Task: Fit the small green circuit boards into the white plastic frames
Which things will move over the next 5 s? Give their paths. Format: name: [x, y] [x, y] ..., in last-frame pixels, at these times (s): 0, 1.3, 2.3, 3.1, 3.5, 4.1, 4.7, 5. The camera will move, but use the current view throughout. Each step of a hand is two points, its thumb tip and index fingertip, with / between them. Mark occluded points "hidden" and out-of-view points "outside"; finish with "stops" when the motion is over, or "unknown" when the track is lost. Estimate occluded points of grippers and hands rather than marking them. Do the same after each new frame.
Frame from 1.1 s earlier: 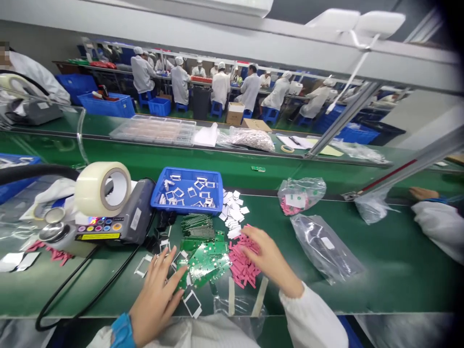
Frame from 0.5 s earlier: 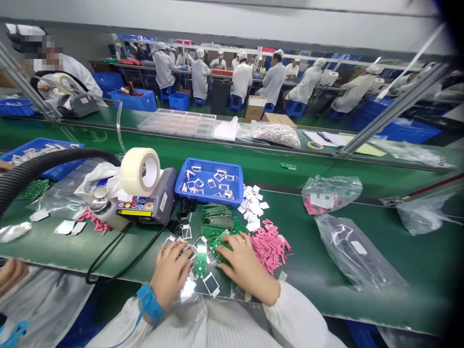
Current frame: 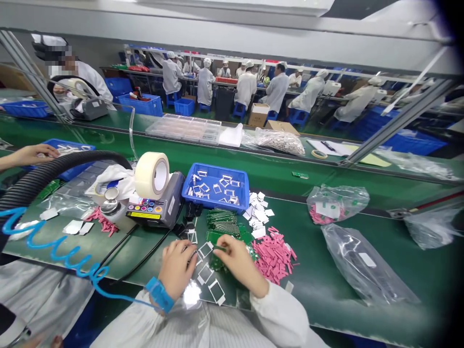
white plastic frame: hidden [139, 308] hidden outside outside [125, 286] [148, 322] [124, 341]
dark LCD glass panel: hidden hidden hidden [174, 305] [190, 300] [143, 267] [153, 288] [162, 304]
left hand: [195, 253]/[199, 249] [140, 298]/[153, 284] unknown
right hand: [218, 248]/[221, 246] [178, 229]/[182, 224] outside [187, 305]/[189, 306] [202, 286]/[201, 298] [185, 282]/[185, 291] [167, 295]/[168, 286] [167, 336]/[170, 288]

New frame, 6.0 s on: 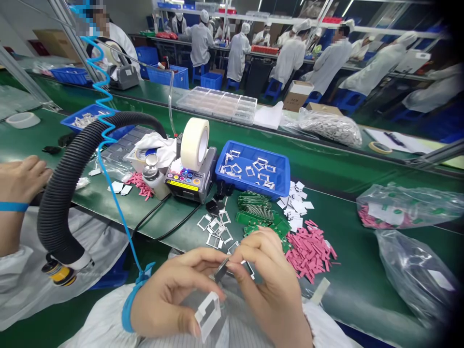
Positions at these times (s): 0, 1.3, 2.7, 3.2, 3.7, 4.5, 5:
white plastic frame: [208, 315] [209, 270] [235, 263] [231, 262] [230, 261] [222, 260] [215, 250]
dark LCD glass panel: [221, 271] [243, 256] [235, 263] [231, 262] [230, 260] [221, 259] [214, 250]
white square backing sheet: hidden hidden [297, 226] [296, 226] [301, 217] [232, 239] [222, 232]
left hand: [200, 333]/[227, 298] [206, 260]/[227, 267] [229, 252]/[243, 255] [225, 251]/[238, 253] [223, 251]/[236, 252] [213, 255]/[231, 243] [205, 245]/[221, 233]
right hand: [236, 254]/[232, 266] [245, 269]/[241, 243] [300, 224]/[300, 223] [295, 225]/[297, 223] [298, 221]/[303, 224] [244, 234]/[236, 227] [232, 232]/[228, 237]

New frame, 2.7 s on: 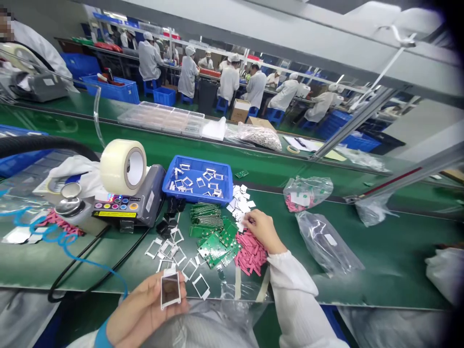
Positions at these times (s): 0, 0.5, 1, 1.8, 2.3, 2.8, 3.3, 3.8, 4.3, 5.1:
white plastic frame: [170, 289] [167, 288] [167, 288] [143, 295] [140, 285] [117, 308] [150, 276] [159, 257] [169, 263] [158, 284]
dark LCD glass panel: [170, 289] [167, 288] [167, 287] [142, 294] [139, 285] [117, 308] [150, 276] hidden hidden hidden
white square backing sheet: [241, 225] [242, 225] [243, 216] [156, 266] [151, 260] [148, 269] [171, 253] [163, 257] [168, 261] [158, 282]
pink connector strip: hidden hidden hidden hidden hidden hidden hidden hidden [247, 255] [165, 291]
left hand: [163, 279]/[181, 275] [161, 278]/[177, 275] [159, 279]/[175, 274] [129, 295]/[158, 270] [125, 284]/[150, 261] [100, 307]/[137, 289] [138, 281]/[161, 259] [159, 262]/[168, 249] [162, 257]/[172, 246] [149, 280]/[169, 269]
right hand: [244, 222]/[243, 222] [241, 225]/[242, 222] [241, 221]/[245, 222] [172, 256]/[164, 250] [163, 256]/[158, 263] [160, 263]/[158, 274] [174, 257]/[172, 257] [157, 276]/[157, 266] [247, 254]/[246, 255] [180, 274]/[173, 286]

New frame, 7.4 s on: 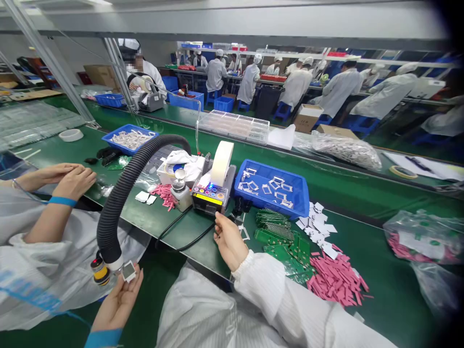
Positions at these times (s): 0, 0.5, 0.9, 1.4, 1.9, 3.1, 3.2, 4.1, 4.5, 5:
white plastic frame: [128, 272] [129, 270] [223, 250] [239, 255] hidden [251, 269] [257, 270] hidden hidden hidden
dark LCD glass panel: [128, 272] [129, 270] [223, 251] [239, 256] hidden hidden hidden hidden hidden hidden
small green circuit board: hidden hidden hidden hidden hidden [298, 267] [299, 270] [245, 254] [240, 249] [240, 245]
left hand: [125, 276]/[127, 261] [125, 274]/[130, 263] [221, 246]/[225, 239] [234, 250]/[237, 238] [218, 251]/[226, 241] [249, 255]/[258, 260] [254, 256]/[262, 258] [250, 261]/[246, 243] [250, 260]/[242, 235] [250, 255]/[241, 229]
right hand: [215, 211]/[216, 218] [213, 211]/[211, 217] [226, 266]/[228, 274] [249, 248]/[247, 252] [219, 291]/[220, 247] [299, 248]/[293, 237] [299, 249]/[290, 240] [258, 258]/[255, 248] [249, 259]/[249, 256] [252, 256]/[248, 251]

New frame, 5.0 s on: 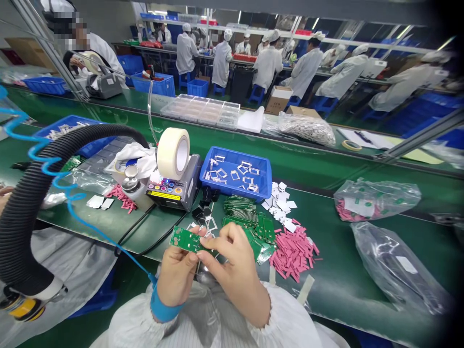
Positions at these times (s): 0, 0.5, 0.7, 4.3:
small green circuit board: [191, 242] [250, 194] [288, 159] hidden
left hand: [196, 252]/[196, 223] [215, 221]/[220, 204] [202, 220]/[209, 215] [202, 302]/[204, 316]
right hand: [200, 252]/[200, 245] [263, 199]/[260, 191] [286, 167]/[286, 163] outside/[178, 288]

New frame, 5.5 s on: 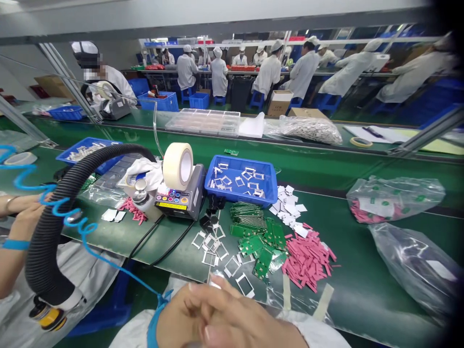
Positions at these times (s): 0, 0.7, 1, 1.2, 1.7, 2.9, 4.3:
white plastic frame: hidden hidden hidden hidden hidden [152, 302] [120, 306]
left hand: [214, 325]/[216, 332] [203, 300]/[206, 301] [201, 298]/[202, 299] [197, 299]/[195, 306] [192, 271]/[197, 267] [152, 294]/[157, 278] [112, 301]/[125, 293]
right hand: outside/[190, 324] outside/[200, 320] outside/[189, 325] outside/[182, 330] [224, 234]/[222, 235] [213, 233]/[210, 228] [120, 345]/[111, 328]

